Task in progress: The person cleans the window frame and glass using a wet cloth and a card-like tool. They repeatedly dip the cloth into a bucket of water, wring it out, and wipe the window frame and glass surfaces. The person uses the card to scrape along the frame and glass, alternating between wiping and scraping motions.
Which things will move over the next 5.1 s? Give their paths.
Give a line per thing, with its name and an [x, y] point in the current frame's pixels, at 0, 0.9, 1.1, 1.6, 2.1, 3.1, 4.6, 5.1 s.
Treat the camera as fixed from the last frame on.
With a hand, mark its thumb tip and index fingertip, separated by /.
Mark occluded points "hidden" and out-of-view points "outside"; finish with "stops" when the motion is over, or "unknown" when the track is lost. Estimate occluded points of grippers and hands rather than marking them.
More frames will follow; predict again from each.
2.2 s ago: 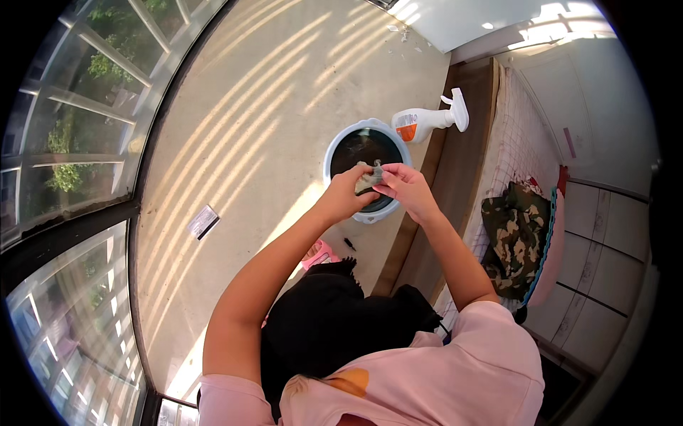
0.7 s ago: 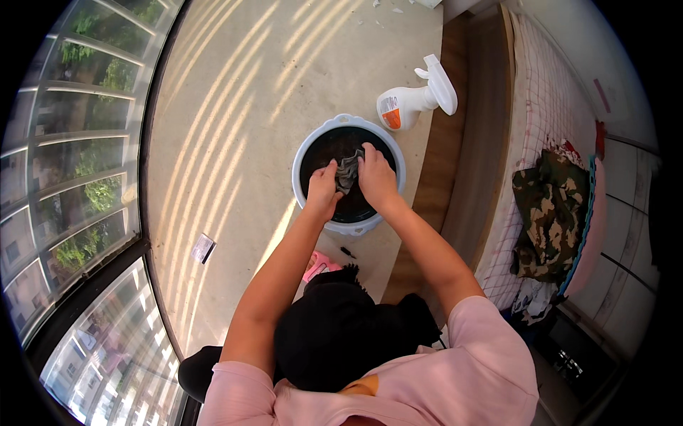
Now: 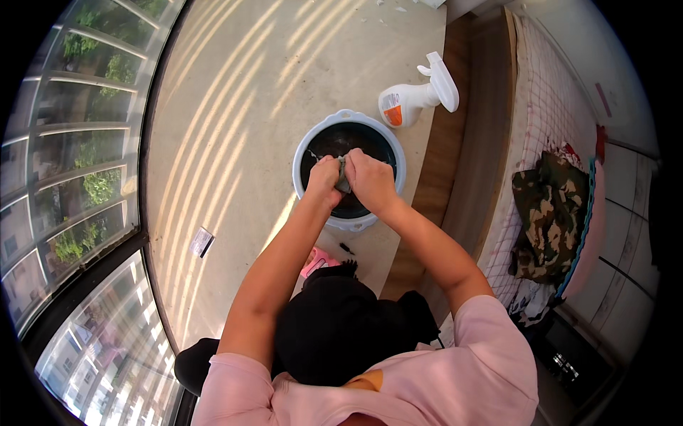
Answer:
gray-green cloth: [343, 176] [358, 174] [357, 175] [337, 168] [346, 170] [347, 174] [340, 164] [365, 164]
left hand: [338, 158]/[339, 161] [311, 167]/[318, 166] [299, 165]/[305, 160] [329, 176]/[335, 175] [335, 176]/[334, 163] [339, 174]/[335, 163] [333, 168]/[327, 163] [351, 182]/[338, 159]
right hand: [347, 163]/[353, 164] [397, 162]/[397, 146] [404, 160]/[404, 146] [345, 176]/[344, 165] [369, 176]/[358, 156] [360, 169]/[355, 150] [350, 161]/[355, 159] [382, 162]/[380, 154]

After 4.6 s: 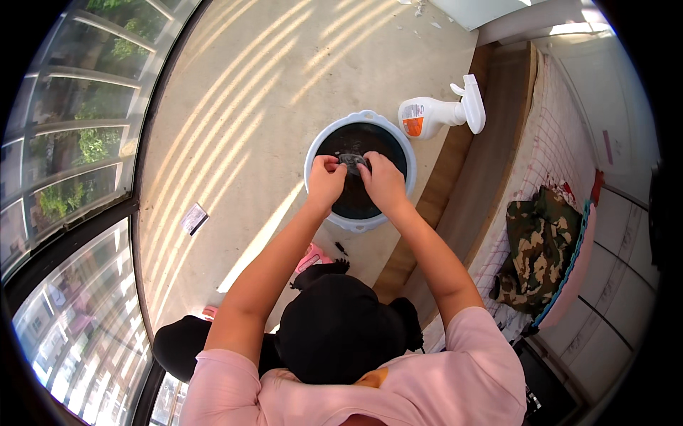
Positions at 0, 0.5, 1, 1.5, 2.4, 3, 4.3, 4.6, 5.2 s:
gray-green cloth: [352, 163] [379, 167] [368, 175] [404, 200] [360, 168] [235, 180] [119, 291] [115, 350] hidden
white and green plastic card: [193, 218] [193, 218] [193, 218] [193, 218] [193, 218] [193, 218] [114, 289] [94, 359] hidden
left hand: [344, 166]/[339, 160] [361, 182]/[352, 158] [366, 190]/[362, 180] [416, 216]/[399, 196] [363, 165]/[361, 178] [228, 162]/[232, 157] [120, 306]/[119, 281] [121, 364]/[116, 338] unknown
right hand: [362, 161]/[368, 160] [398, 168]/[397, 160] [377, 178]/[364, 173] [429, 213]/[400, 227] [371, 179]/[377, 172] [283, 150]/[278, 152] [125, 294]/[120, 267] [112, 365]/[108, 338] unknown

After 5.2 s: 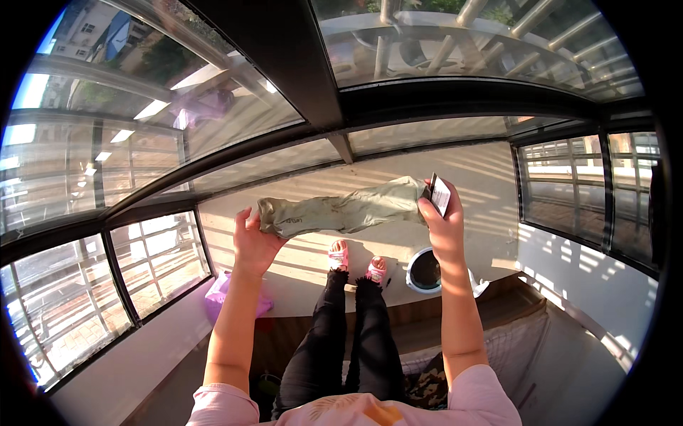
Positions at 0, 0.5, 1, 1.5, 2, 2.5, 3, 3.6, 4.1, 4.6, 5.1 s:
gray-green cloth: [341, 212] [340, 187] [339, 189] [340, 189] [324, 147] [323, 141] [326, 138] [305, 148] [302, 154] [313, 154] [323, 152]
white and green plastic card: [440, 195] [371, 173] [356, 161] [410, 174] [402, 120] [383, 115] [363, 137] [338, 138] [331, 142] [326, 141] [325, 141]
left hand: [253, 206]/[278, 203] [335, 200]/[334, 179] [335, 173]/[338, 161] [292, 215]/[285, 198] [269, 170]/[263, 161] [286, 148]/[288, 150] [288, 144]/[291, 147] [262, 155]/[268, 151] [266, 151]/[266, 149] [289, 162]/[296, 143] [308, 159]/[309, 135]
right hand: [420, 200]/[425, 182] [361, 182]/[358, 160] [349, 168]/[354, 143] [394, 176]/[399, 159] [393, 124]/[404, 111] [386, 127]/[397, 102] [382, 142]/[370, 132] [358, 141]/[344, 133] [354, 141]/[339, 134] [354, 143]/[342, 137] [350, 138]/[338, 133]

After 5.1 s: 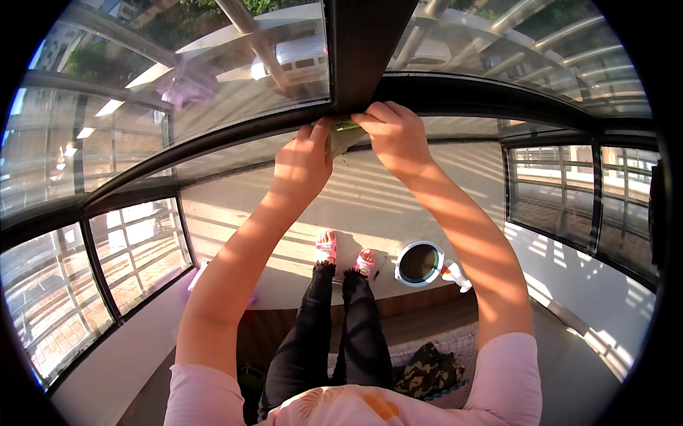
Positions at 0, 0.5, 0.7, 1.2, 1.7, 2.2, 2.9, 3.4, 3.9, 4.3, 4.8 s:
gray-green cloth: [340, 140] [337, 134] [341, 138] [336, 137] [348, 135] [377, 114] [368, 119] [380, 112] [367, 118] [343, 146] [352, 132]
white and green plastic card: [348, 127] [351, 126] [348, 128] [367, 136] [420, 131] [363, 134] [349, 137] [373, 123] [404, 117] [392, 119] [387, 129]
left hand: [322, 146]/[326, 119] [331, 146]/[324, 119] [334, 147]/[326, 118] [328, 158]/[320, 129] [315, 150]/[315, 130] [316, 149]/[320, 119] [313, 157]/[314, 123] [328, 151]/[331, 125] [367, 171]/[363, 146] [325, 159]/[328, 135] [316, 139]/[335, 123]
right hand: [371, 127]/[359, 120] [376, 130]/[366, 120] [375, 129]/[367, 120] [391, 136]/[380, 128] [413, 127]/[414, 130] [358, 128]/[367, 133] [344, 124]/[355, 132] [360, 118]/[368, 120] [394, 117]/[404, 114] [390, 113]/[391, 113] [394, 131]/[392, 123]

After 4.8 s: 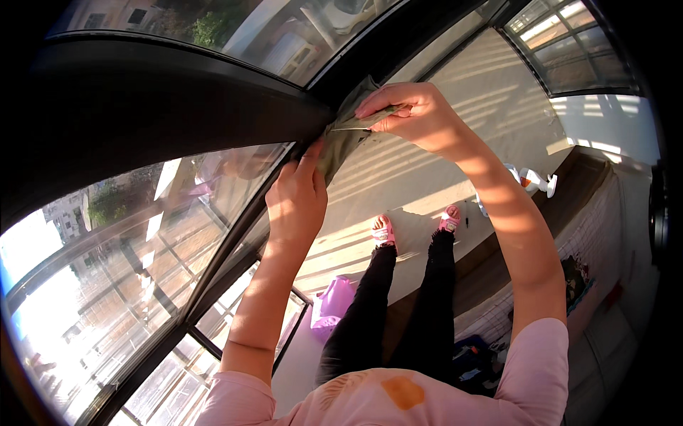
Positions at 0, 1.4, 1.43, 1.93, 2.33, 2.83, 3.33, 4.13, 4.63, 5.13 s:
gray-green cloth: [340, 141] [330, 145] [332, 145] [332, 158] [327, 149] [333, 130] [358, 110] [324, 160] [319, 171] [322, 159]
white and green plastic card: [363, 121] [327, 121] [326, 122] [328, 136] [366, 149] [345, 159] [327, 137] [331, 135] [324, 143] [314, 126]
left hand: [315, 170]/[320, 145] [315, 165]/[307, 147] [316, 165]/[308, 147] [308, 158]/[299, 150] [310, 178]/[304, 172] [281, 195]/[288, 188] [309, 189]/[300, 161] [314, 157]/[309, 137] [309, 155]/[308, 145] [306, 152]/[302, 149]
right hand: [370, 119]/[364, 112] [338, 119]/[328, 111] [338, 118]/[328, 110] [339, 125]/[329, 126] [367, 153]/[369, 139] [337, 164]/[346, 177] [312, 145]/[331, 137] [339, 115]/[340, 132] [333, 124]/[328, 134] [322, 97]/[325, 114]

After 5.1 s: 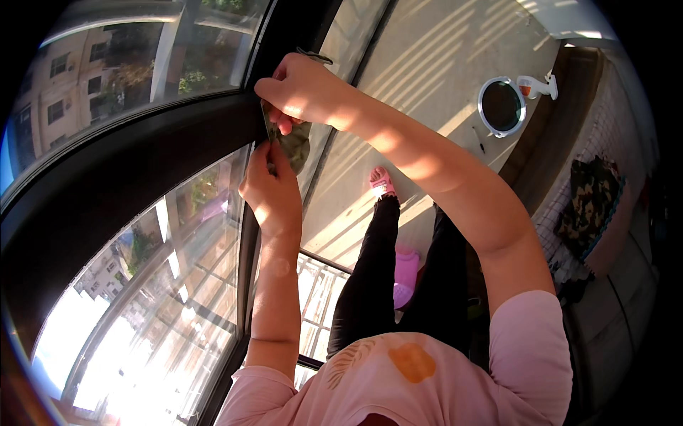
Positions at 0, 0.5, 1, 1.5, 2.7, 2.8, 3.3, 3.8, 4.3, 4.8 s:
gray-green cloth: [293, 144] [294, 140] [296, 136] [298, 141] [294, 138] [294, 138] [298, 120] [306, 92] [309, 118] [308, 103]
white and green plastic card: [268, 118] [282, 114] [273, 109] [277, 109] [275, 120] [277, 120] [283, 98] [304, 61] [296, 103] [291, 94]
left hand: [274, 144]/[271, 143] [282, 141]/[278, 135] [291, 152]/[280, 140] [301, 152]/[283, 130] [274, 152]/[262, 143] [274, 149]/[266, 143] [284, 125]/[279, 119] [306, 103]/[298, 93] [319, 145]/[286, 125] [318, 125]/[288, 113]
right hand: [261, 89]/[274, 102] [283, 78]/[291, 90] [268, 80]/[283, 82] [276, 121]/[278, 97] [290, 102]/[284, 94] [292, 101]/[285, 94] [304, 81]/[292, 76] [315, 49]/[307, 41] [315, 81]/[302, 82] [315, 64]/[304, 66]

